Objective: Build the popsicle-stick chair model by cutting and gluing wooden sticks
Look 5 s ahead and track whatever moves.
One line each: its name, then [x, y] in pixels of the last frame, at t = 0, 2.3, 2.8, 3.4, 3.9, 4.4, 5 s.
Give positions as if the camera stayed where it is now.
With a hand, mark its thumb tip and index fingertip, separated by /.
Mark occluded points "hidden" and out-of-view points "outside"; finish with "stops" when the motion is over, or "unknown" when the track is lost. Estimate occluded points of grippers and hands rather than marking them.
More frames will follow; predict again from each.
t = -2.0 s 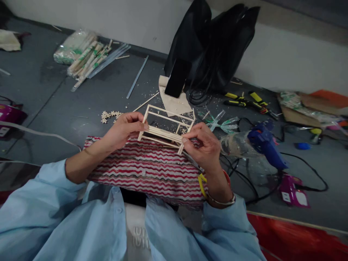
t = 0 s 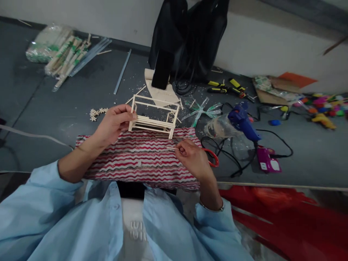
blue hot glue gun: [243, 121] [176, 141] stops
right hand: [178, 149]/[176, 150] [170, 161]/[167, 153] [169, 157]/[168, 148] [170, 155]/[170, 145] stops

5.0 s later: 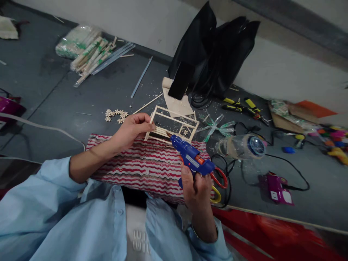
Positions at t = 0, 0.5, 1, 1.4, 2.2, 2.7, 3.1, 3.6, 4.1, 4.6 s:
blue hot glue gun: [191, 157] [192, 157] [195, 158] [214, 166] [203, 160] [198, 155] [197, 154] [198, 152] stops
right hand: [181, 169]/[181, 161] [182, 172]/[182, 165] [184, 168]/[184, 169] [191, 170]/[193, 162] [199, 169]/[186, 163] [193, 164]/[182, 161] [191, 160]/[183, 158] [191, 158]/[184, 154] [191, 155]/[185, 146] [192, 155]/[186, 150]

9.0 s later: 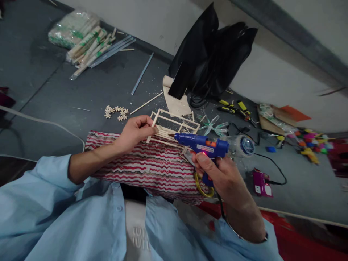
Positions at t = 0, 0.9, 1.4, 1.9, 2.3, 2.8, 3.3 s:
blue hot glue gun: [203, 146] [204, 146] [205, 146] [227, 158] [213, 158] [214, 156] [215, 155]
right hand: [196, 151]/[194, 164] [196, 151]/[197, 165] [197, 151]/[200, 166] [217, 163]/[200, 158] [211, 162]/[195, 160] [211, 161]/[197, 161] [198, 155]/[205, 156]

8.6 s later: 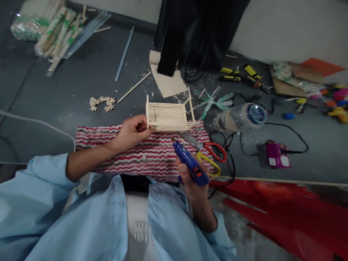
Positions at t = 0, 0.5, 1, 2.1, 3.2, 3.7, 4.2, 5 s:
blue hot glue gun: [190, 163] [219, 154] [221, 149] [215, 145] [221, 152] [212, 154] [204, 150] [203, 156]
translucent glue stick: [125, 54] [125, 54] [125, 54] [128, 54] [277, 218] [261, 224] [258, 259] outside
left hand: [153, 131]/[148, 130] [152, 131]/[148, 130] [152, 131]/[148, 126] [131, 56]/[121, 66] [210, 185]/[205, 147] [200, 177]/[206, 156] [204, 177]/[204, 157] [196, 181]/[199, 168]
right hand: [180, 162]/[178, 164] [200, 149]/[203, 153] [205, 146]/[209, 145] [200, 142]/[203, 144] [226, 160]/[215, 139] [222, 181]/[230, 137] [225, 183]/[233, 181] [227, 190]/[233, 190]

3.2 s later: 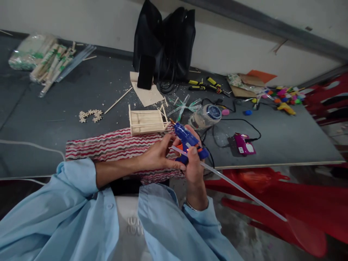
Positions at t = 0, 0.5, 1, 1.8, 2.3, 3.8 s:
blue hot glue gun: [188, 141] [183, 144] [178, 143] [179, 148] [172, 154] [219, 126]
translucent glue stick: [228, 181] [222, 191] [216, 213] [234, 217] [246, 213] [261, 156]
left hand: [184, 169]/[179, 141] [178, 166]/[182, 148] [180, 163]/[180, 149] [175, 170]/[177, 159] [182, 175]/[183, 166] [144, 131]/[143, 129]
right hand: [189, 145]/[184, 132] [186, 160]/[194, 129] [193, 164]/[199, 161] [194, 168]/[200, 169] [198, 172]/[198, 167] [207, 128]/[207, 128]

